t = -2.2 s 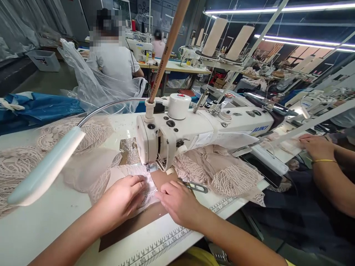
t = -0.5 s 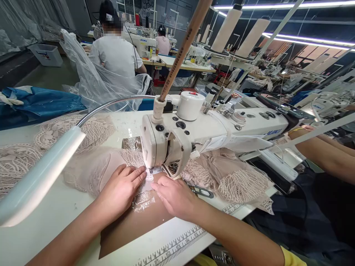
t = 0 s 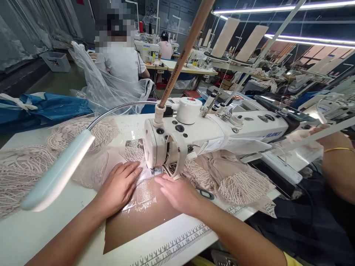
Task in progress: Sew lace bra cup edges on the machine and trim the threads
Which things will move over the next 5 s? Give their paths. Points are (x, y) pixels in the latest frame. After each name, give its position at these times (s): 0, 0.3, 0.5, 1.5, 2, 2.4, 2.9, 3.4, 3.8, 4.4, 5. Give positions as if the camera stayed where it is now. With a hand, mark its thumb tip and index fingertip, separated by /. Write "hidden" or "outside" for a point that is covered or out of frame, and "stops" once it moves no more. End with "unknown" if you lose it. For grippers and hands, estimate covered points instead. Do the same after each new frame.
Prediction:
pale pink padded lace bra cup: (118, 164) (116, 165) (114, 170) (133, 232) (136, 239) (136, 236) (136, 242) (138, 247) (142, 230) (138, 221) (140, 228)
black thread snips: (204, 194) (191, 187) (189, 189) (173, 199) (154, 184) (163, 194) (154, 199) (152, 201) (160, 191) (161, 190) (159, 185)
left hand: (135, 180)/(142, 169) (134, 179)/(137, 170) (128, 185)/(132, 189) (139, 202)/(134, 202) (143, 203)/(141, 209) (141, 199)/(142, 207) (146, 206)/(126, 214) (150, 205)/(138, 217) (126, 199)/(132, 194) (127, 185)/(128, 173) (143, 197)/(145, 201)
right hand: (164, 189)/(154, 179) (196, 194)/(186, 186) (199, 193)/(187, 184) (171, 201)/(162, 193) (150, 186)/(151, 193) (157, 200)/(147, 189) (147, 202)/(143, 200) (144, 209)/(142, 192) (157, 196)/(156, 198) (154, 199)/(156, 197) (152, 190)/(154, 196)

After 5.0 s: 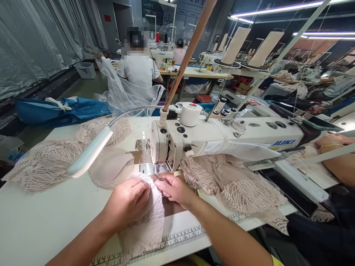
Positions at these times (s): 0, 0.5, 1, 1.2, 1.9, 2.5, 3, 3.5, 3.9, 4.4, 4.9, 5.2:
pale pink padded lace bra cup: (143, 214) (144, 212) (146, 215) (148, 213) (148, 225) (144, 225) (146, 224) (145, 226) (144, 226) (140, 227) (176, 211) (173, 213)
pale pink padded lace bra cup: (112, 168) (112, 168) (112, 168) (112, 168) (112, 168) (112, 168) (112, 168) (112, 168) (112, 168) (116, 171) (114, 203) (118, 216)
black thread snips: (161, 178) (159, 181) (160, 181) (161, 185) (163, 182) (156, 194) (161, 186) (159, 196) (154, 190) (133, 234) (174, 197) (153, 183)
left hand: (147, 188)/(148, 193) (146, 190)/(147, 195) (151, 200)/(151, 202) (133, 197)/(130, 193) (151, 195)/(153, 198) (149, 199)/(147, 210) (145, 190)/(154, 193) (139, 184)/(148, 186) (140, 188)/(139, 197) (125, 168)/(125, 159) (132, 180)/(134, 180) (132, 190)/(136, 187)
right hand: (155, 183)/(157, 189) (154, 186)/(156, 191) (155, 186)/(155, 190) (155, 191)/(159, 196) (156, 184)/(153, 184) (150, 199)/(144, 195) (153, 190)/(152, 181) (152, 197)/(148, 192) (151, 194)/(146, 188) (145, 221)/(135, 225) (172, 202)/(167, 206) (145, 190)/(147, 192)

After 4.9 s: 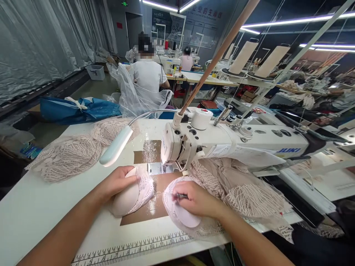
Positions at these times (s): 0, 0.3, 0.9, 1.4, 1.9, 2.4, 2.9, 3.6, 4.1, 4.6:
pale pink padded lace bra cup: (132, 194) (138, 204) (138, 211) (140, 210) (140, 211) (142, 211) (131, 203) (142, 205) (146, 208) (145, 201)
black thread snips: (181, 196) (161, 181) (164, 182) (164, 185) (162, 186) (157, 181) (160, 183) (160, 185) (159, 180) (165, 178)
left hand: (142, 176)/(143, 177) (143, 186)/(145, 183) (154, 187)/(148, 192) (156, 187)/(153, 196) (156, 189)/(149, 199) (160, 190)/(154, 200) (138, 182)/(132, 189) (155, 188)/(146, 194) (156, 191)/(149, 200) (154, 184)/(143, 195)
right hand: (180, 200)/(175, 204) (154, 187)/(156, 189) (159, 185)/(155, 184) (159, 189)/(155, 184) (159, 188)/(156, 187) (154, 188)/(152, 181) (157, 188)/(155, 196) (154, 187)/(153, 185) (156, 181)/(160, 188) (163, 181)/(157, 177)

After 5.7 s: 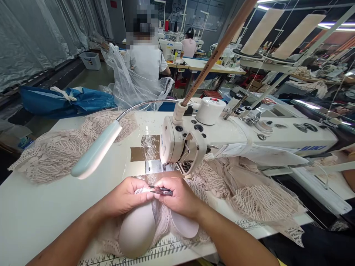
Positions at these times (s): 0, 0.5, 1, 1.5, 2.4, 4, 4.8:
pale pink padded lace bra cup: (186, 220) (186, 220) (186, 220) (186, 220) (174, 227) hidden hidden
pale pink padded lace bra cup: (138, 226) (137, 224) (137, 227) (139, 233) (128, 243) hidden hidden
black thread snips: (162, 191) (165, 178) (160, 190) (158, 192) (185, 195) (307, 217) (315, 252)
pink lace-covered bra cup: hidden hidden hidden hidden hidden (273, 209) (250, 208)
left hand: (155, 194)/(147, 203) (153, 191)/(146, 200) (153, 193)/(140, 203) (156, 199)/(144, 207) (128, 225)/(130, 216) (212, 215)/(206, 199) (266, 187)/(245, 180)
right hand: (155, 194)/(155, 195) (163, 182)/(158, 177) (155, 194)/(150, 190) (153, 194)/(153, 194) (177, 195)/(175, 200) (289, 204)/(284, 214) outside/(296, 259)

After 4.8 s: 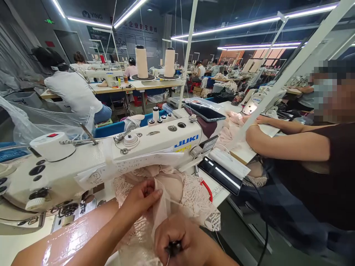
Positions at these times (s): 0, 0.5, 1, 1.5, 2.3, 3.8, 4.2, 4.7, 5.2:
black thread snips: (174, 248) (168, 201) (164, 198) outside (104, 243) hidden (147, 219) stops
pink lace-covered bra cup: (149, 222) (123, 205) (46, 265) outside outside (129, 246) outside outside outside
pink lace and mesh cup piece: (136, 248) (112, 264) outside outside outside outside stops
left hand: (163, 190)/(159, 187) (132, 219)/(124, 234) unknown
right hand: outside/(167, 265) (159, 219)/(152, 216) (148, 207)/(146, 206) outside (75, 265)/(74, 253) unknown

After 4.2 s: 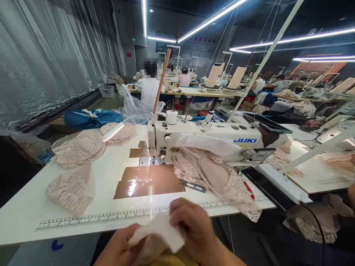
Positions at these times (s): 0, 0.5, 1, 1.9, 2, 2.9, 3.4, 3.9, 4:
pink lace-covered bra cup: (157, 238) (156, 245) (157, 213) (133, 194) (137, 190) (137, 215) (139, 217) (142, 215) (142, 215)
left hand: (149, 238)/(147, 246) (156, 235)/(156, 200) (149, 190)/(146, 205) (139, 201)/(143, 189) (140, 203)/(142, 195) (133, 206)/(138, 194) (139, 194)/(139, 204) (142, 193)/(141, 199) (142, 194)/(141, 198)
right hand: (175, 223)/(175, 227) (164, 241)/(168, 236) (164, 193)/(160, 178) (142, 186)/(145, 197) (148, 180)/(147, 185) (142, 199)/(145, 203) (142, 201)/(144, 201) (145, 192)/(146, 195) (146, 192)/(147, 195)

